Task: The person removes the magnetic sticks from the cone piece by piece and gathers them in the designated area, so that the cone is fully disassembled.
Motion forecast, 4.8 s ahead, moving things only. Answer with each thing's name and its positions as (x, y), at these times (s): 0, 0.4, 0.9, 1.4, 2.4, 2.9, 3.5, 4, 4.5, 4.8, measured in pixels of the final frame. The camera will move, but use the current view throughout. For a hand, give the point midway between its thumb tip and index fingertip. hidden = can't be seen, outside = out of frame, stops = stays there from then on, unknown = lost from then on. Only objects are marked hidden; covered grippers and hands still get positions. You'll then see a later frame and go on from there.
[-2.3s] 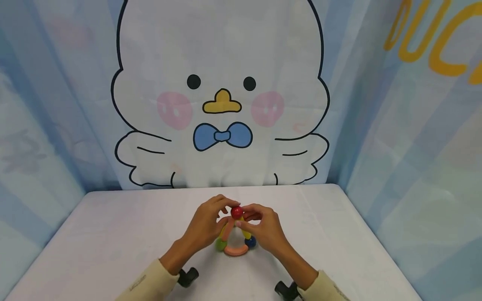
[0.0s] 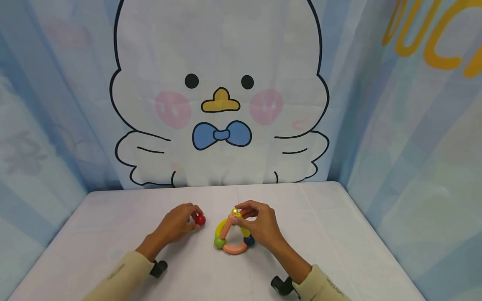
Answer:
peach straight stick: (227, 227) (227, 227) (227, 227) (227, 227) (226, 225) (223, 226) (213, 229) (204, 235) (202, 246) (202, 247)
left hand: (203, 222) (203, 222) (203, 223) (202, 221) (232, 218) (230, 218) (215, 222) (200, 232) (192, 244) (194, 246)

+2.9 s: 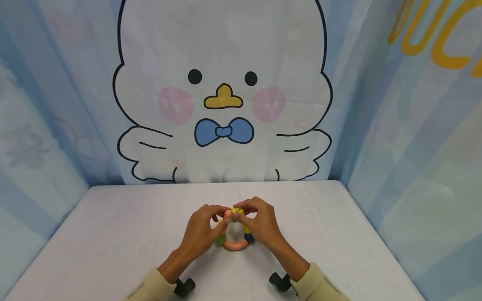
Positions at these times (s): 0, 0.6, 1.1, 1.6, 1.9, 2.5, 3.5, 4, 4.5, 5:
peach straight stick: (225, 222) (216, 224) (207, 231) (206, 241) (206, 242) (201, 242) stops
yellow straight stick: (234, 211) (234, 211) (234, 211) (234, 211) (234, 211) (234, 211) (235, 220) (236, 230) stops
yellow straight stick: (246, 227) (246, 227) (246, 227) (246, 227) (246, 227) (246, 227) (247, 225) (248, 223) (255, 223) (266, 227)
left hand: (232, 215) (216, 218) (202, 229) (193, 240) (195, 242) (225, 213) (236, 221) (239, 238) stops
right hand: (235, 210) (235, 209) (236, 210) (236, 211) (236, 211) (236, 210) (239, 211) (242, 211) (254, 212) (273, 221)

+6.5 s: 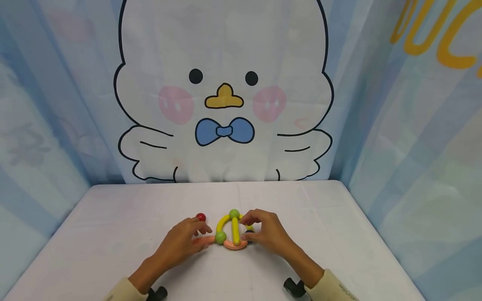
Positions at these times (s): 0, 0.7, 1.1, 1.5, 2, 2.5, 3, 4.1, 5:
peach straight stick: (206, 240) (204, 242) (203, 242) (191, 241) (171, 241) (171, 242) hidden (169, 242) (169, 242)
yellow straight stick: (236, 232) (236, 232) (236, 232) (236, 232) (236, 232) (236, 232) (236, 232) (237, 232) (223, 224)
left hand: (213, 238) (210, 244) (209, 243) (195, 242) (177, 241) (177, 242) (198, 239) (243, 238) (224, 234)
right hand: (243, 228) (222, 237) (221, 237) (221, 237) (222, 237) (222, 237) (226, 223) (235, 210) (234, 211)

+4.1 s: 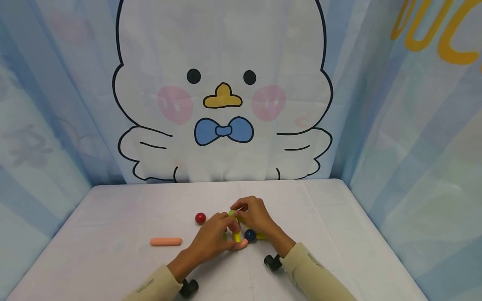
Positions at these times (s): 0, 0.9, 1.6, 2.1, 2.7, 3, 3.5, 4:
yellow straight stick: (236, 232) (222, 224) (218, 223) (213, 226) (188, 238) (175, 247) (165, 255) (165, 256)
left hand: (243, 238) (224, 233) (217, 225) (211, 226) (185, 239) (172, 247) (162, 255) (163, 256)

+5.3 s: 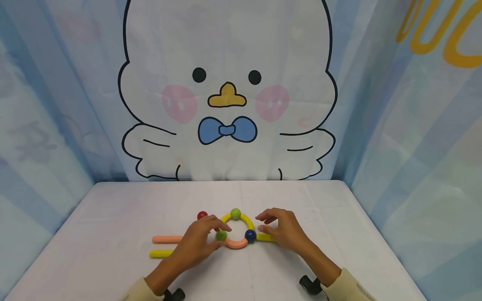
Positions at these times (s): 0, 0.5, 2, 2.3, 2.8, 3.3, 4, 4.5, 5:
yellow straight stick: (267, 237) (268, 237) (295, 232) (301, 231) (300, 231) (307, 233) stops
left hand: (229, 236) (252, 235) (253, 236) (254, 235) (253, 235) (236, 230) (227, 234) (231, 234) (233, 233)
right hand: (259, 222) (265, 235) (292, 230) (297, 230) (297, 229) (278, 228) (241, 239) (236, 242) (240, 240)

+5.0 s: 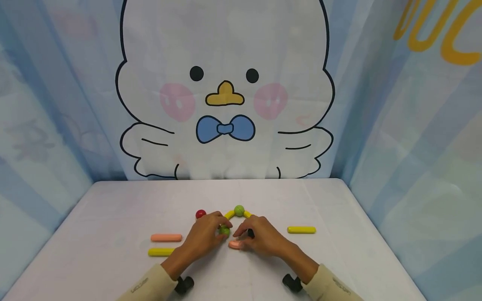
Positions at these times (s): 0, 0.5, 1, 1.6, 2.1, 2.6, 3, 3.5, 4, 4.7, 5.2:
peach curved stick: (238, 245) (241, 246) (251, 252) (267, 253) (268, 250) (268, 250) (267, 249) (271, 251) (294, 249) (306, 253) (307, 255)
blue ball: (251, 232) (254, 230) (257, 230) (259, 231) (260, 231) (260, 231) (261, 232) (261, 232) (261, 232) (260, 232) (259, 236)
green ball: (224, 232) (225, 231) (222, 228) (218, 226) (218, 225) (217, 225) (217, 225) (217, 225) (217, 225) (217, 225) (218, 220)
yellow curved stick: (248, 214) (249, 215) (251, 216) (251, 216) (255, 221) (255, 221) hidden hidden hidden hidden (257, 228)
left hand: (231, 231) (233, 232) (229, 230) (223, 225) (237, 227) (258, 228) (264, 230) (264, 230) (264, 231) (266, 232) (266, 236)
right hand: (238, 238) (246, 231) (252, 234) (255, 233) (260, 227) (266, 236) (265, 240) (268, 241) (290, 238) (302, 242) (295, 233)

